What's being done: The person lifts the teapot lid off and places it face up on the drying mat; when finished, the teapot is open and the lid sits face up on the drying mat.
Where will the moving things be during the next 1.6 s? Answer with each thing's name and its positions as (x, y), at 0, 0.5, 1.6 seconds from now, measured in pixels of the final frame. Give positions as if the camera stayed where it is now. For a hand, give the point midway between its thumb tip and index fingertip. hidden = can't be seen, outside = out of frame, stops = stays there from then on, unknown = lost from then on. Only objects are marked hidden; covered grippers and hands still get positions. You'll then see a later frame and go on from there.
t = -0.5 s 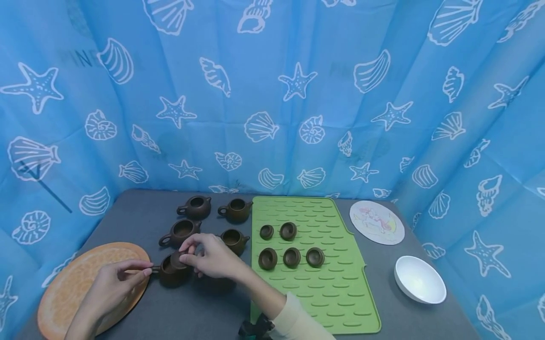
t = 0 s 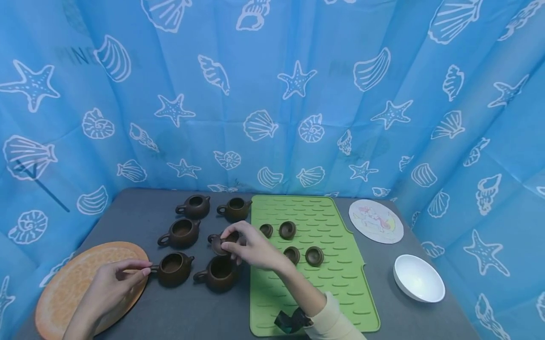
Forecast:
brown clay teapot lid: (221, 245) (264, 233) (309, 228)
right hand: (227, 244) (269, 227) (314, 224)

